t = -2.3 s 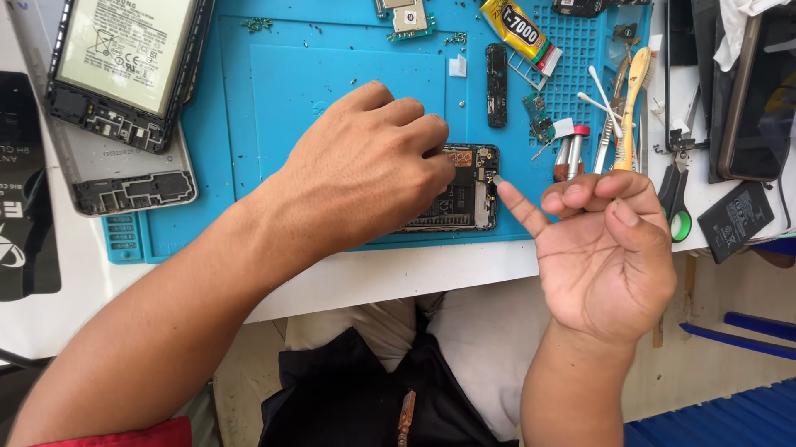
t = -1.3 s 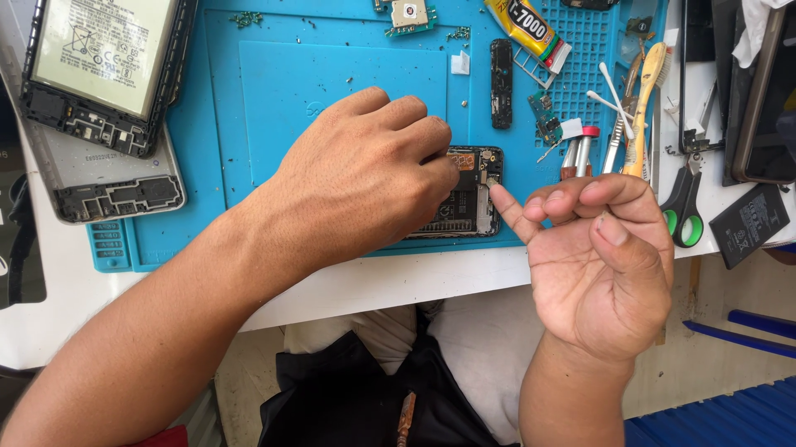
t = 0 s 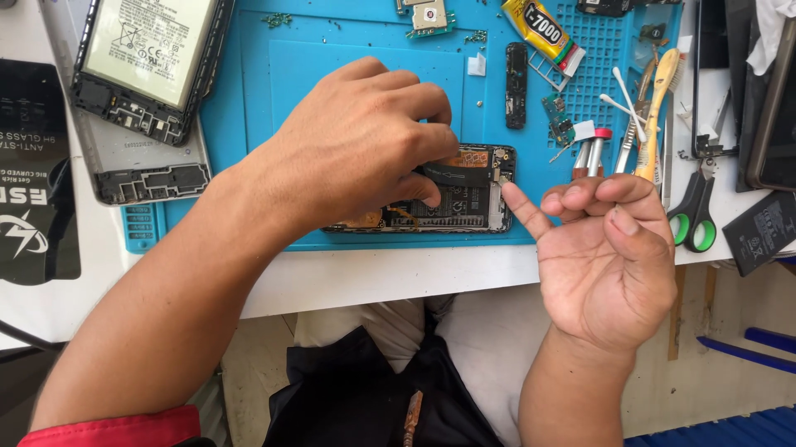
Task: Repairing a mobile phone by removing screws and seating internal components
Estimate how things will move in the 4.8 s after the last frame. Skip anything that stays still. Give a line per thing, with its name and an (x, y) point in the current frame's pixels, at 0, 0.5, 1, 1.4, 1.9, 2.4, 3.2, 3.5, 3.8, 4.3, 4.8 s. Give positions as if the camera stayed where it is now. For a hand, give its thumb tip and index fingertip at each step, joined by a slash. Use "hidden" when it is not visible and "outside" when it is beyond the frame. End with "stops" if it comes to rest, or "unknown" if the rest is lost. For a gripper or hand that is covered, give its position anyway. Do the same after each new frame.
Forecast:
black flex ribbon cable: (442, 174) (465, 177) hidden hidden hidden hidden hidden (411, 36) (404, 39) (403, 48) (394, 67)
left hand: (428, 202)/(435, 152) (454, 190)/(437, 164) (486, 223)/(482, 170) (494, 181)/(476, 179) (484, 168)/(466, 188) (484, 161)/(473, 179) (478, 117)/(464, 136) (362, 17)/(391, 19) (364, 20)/(379, 30) (367, 33)/(384, 30) (405, 79)/(410, 89)
right hand: (615, 224)/(606, 200) (613, 218)/(603, 197) (628, 221)/(620, 191) (631, 218)/(617, 194) (639, 205)/(630, 191) (640, 203)/(632, 190) (635, 255)/(629, 237) (634, 267)/(623, 251) (623, 277)/(617, 256) (620, 281)/(615, 260) (617, 280)/(611, 266)

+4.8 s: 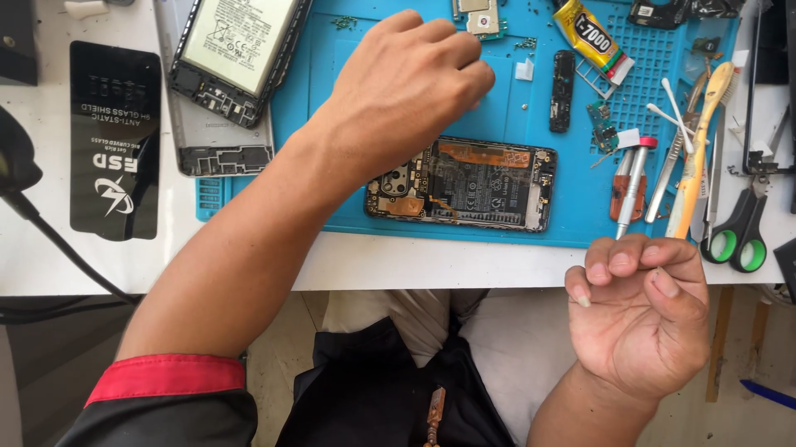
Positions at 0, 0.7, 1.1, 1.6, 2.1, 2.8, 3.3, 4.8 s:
black flex ribbon cable: (453, 68) (446, 93) stops
left hand: (456, 79)/(460, 87) (399, 151)/(387, 155) (420, 158)/(406, 163) (418, 155)/(405, 162) (435, 159)/(416, 157) (419, 157)/(389, 158) (427, 147)/(397, 149) (445, 146)/(420, 107)
right hand: (654, 281)/(649, 266) (563, 247)/(569, 226) (479, 209)/(480, 168) (477, 206)/(479, 169) (473, 206)/(477, 169) (471, 208)/(476, 171) (470, 207)/(477, 169) (459, 204)/(469, 166)

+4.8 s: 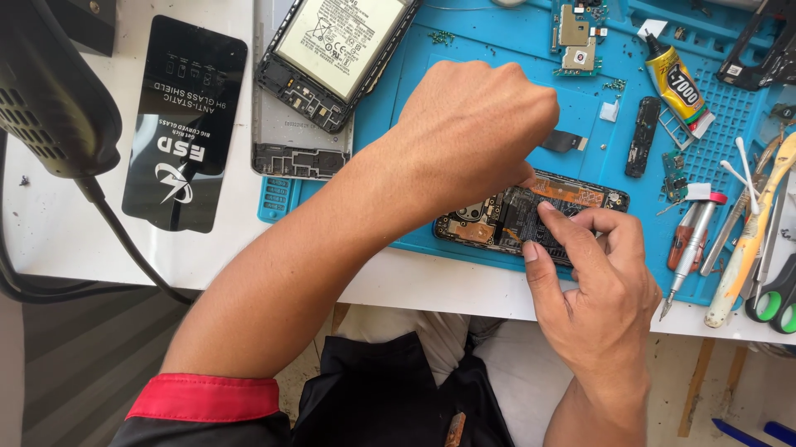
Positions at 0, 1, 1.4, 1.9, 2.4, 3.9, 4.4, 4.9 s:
left hand: (519, 180)/(504, 139) (482, 183)/(485, 207) (483, 192)/(486, 207) (493, 194)/(489, 197) (520, 196)/(496, 198) (507, 187)/(488, 196) (510, 189)/(498, 209) (505, 190)/(499, 211)
right hand: (534, 243)/(549, 207) (547, 243)/(561, 208) (560, 247)/(574, 210) (560, 251)/(576, 213) (575, 239)/(594, 214) (526, 256)/(581, 210) (526, 264)/(580, 209) (527, 264)/(573, 212)

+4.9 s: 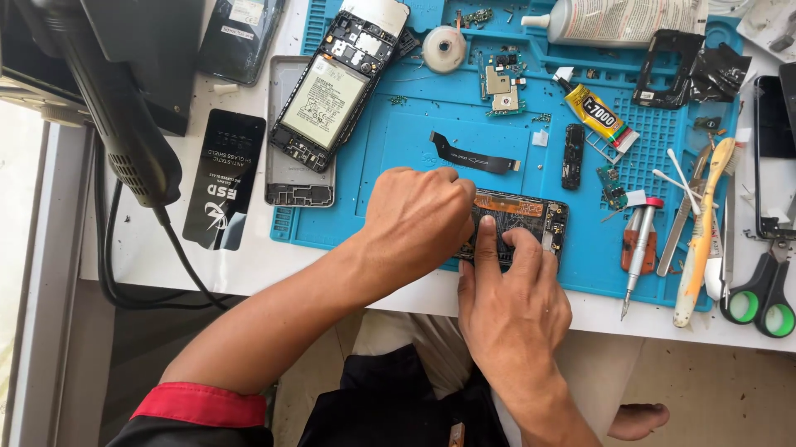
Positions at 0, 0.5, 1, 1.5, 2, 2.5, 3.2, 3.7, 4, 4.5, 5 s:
left hand: (447, 202)/(441, 218) (444, 195)/(449, 213) (442, 201)/(447, 216) (441, 209)/(447, 217) (446, 212)/(455, 219) (443, 216)/(451, 222) (455, 224)/(452, 226) (420, 208)/(433, 215) (450, 198)/(452, 194) (460, 198)/(460, 189) (478, 142)/(471, 142)
right hand: (466, 260)/(490, 212) (468, 262)/(493, 212) (470, 263)/(496, 213) (469, 264)/(496, 213) (472, 261)/(497, 212) (474, 260)/(500, 213) (477, 266)/(495, 225) (473, 262)/(495, 222) (472, 262)/(493, 223) (472, 262)/(494, 234) (494, 235)/(491, 230)

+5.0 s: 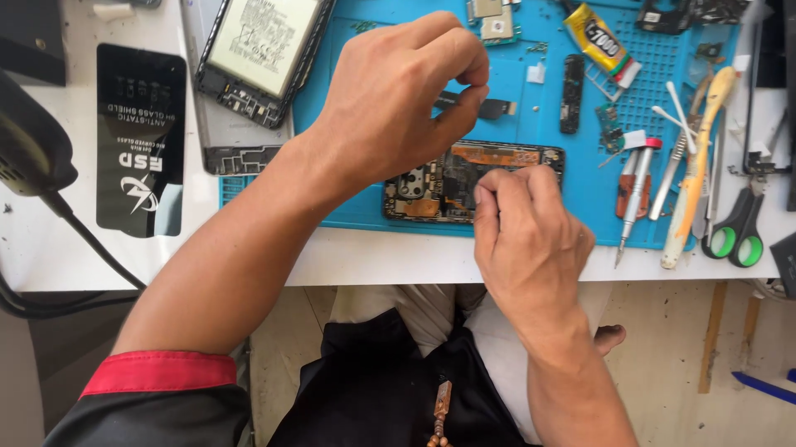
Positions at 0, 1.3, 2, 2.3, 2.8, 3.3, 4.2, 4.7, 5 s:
left hand: (477, 80)/(471, 81) (449, 61)/(443, 69) (469, 165)/(465, 109) (452, 175)/(460, 110) (453, 157)/(461, 98) (446, 123)/(417, 123) (540, 338)/(525, 311) (555, 272)/(534, 252) (478, 239)/(490, 141)
right hand: (489, 193)/(486, 188) (491, 201)/(485, 203) (491, 210)/(489, 210) (488, 212)/(489, 198) (486, 212)/(489, 181) (500, 217)/(504, 194) (517, 333)/(524, 324) (552, 329)/(533, 348) (527, 328)/(536, 337)

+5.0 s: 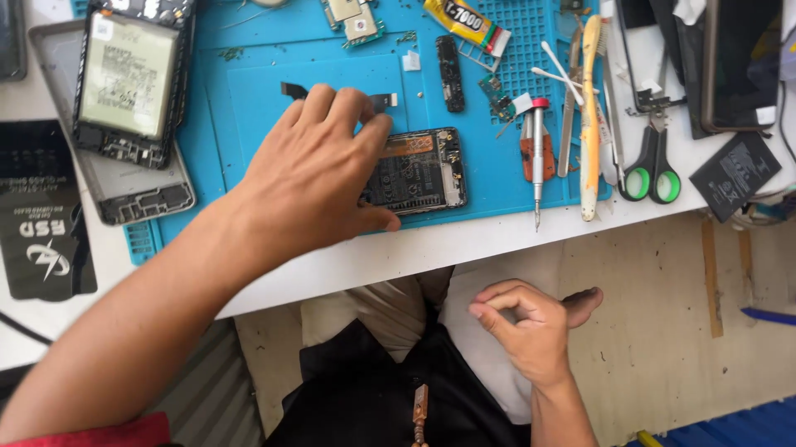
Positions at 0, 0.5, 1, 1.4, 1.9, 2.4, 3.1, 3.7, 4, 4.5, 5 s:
opened smartphone with black battery: (379, 176) (379, 176) (399, 186) (419, 211) (566, 149) (396, 99) (370, 101) (380, 107) (387, 118) stops
left hand: (393, 228)/(376, 131) (390, 228)/(370, 152) (386, 228)/(399, 163) (454, 218)/(455, 211) (485, 208)/(472, 111) (406, 128)/(387, 91) (370, 129)/(340, 76) (385, 145)/(348, 88) (386, 153)/(350, 93) (386, 156)/(354, 96) (387, 156)/(355, 98)
right hand: (472, 307)/(482, 313) (507, 255)/(497, 248) (536, 279)/(508, 258) (507, 245)/(510, 266) (587, 237)/(562, 197) (445, 160)/(427, 131) (420, 204)/(456, 124) (433, 212)/(467, 142) (439, 215)/(474, 148) (435, 217)/(474, 152) (439, 221)/(477, 156)

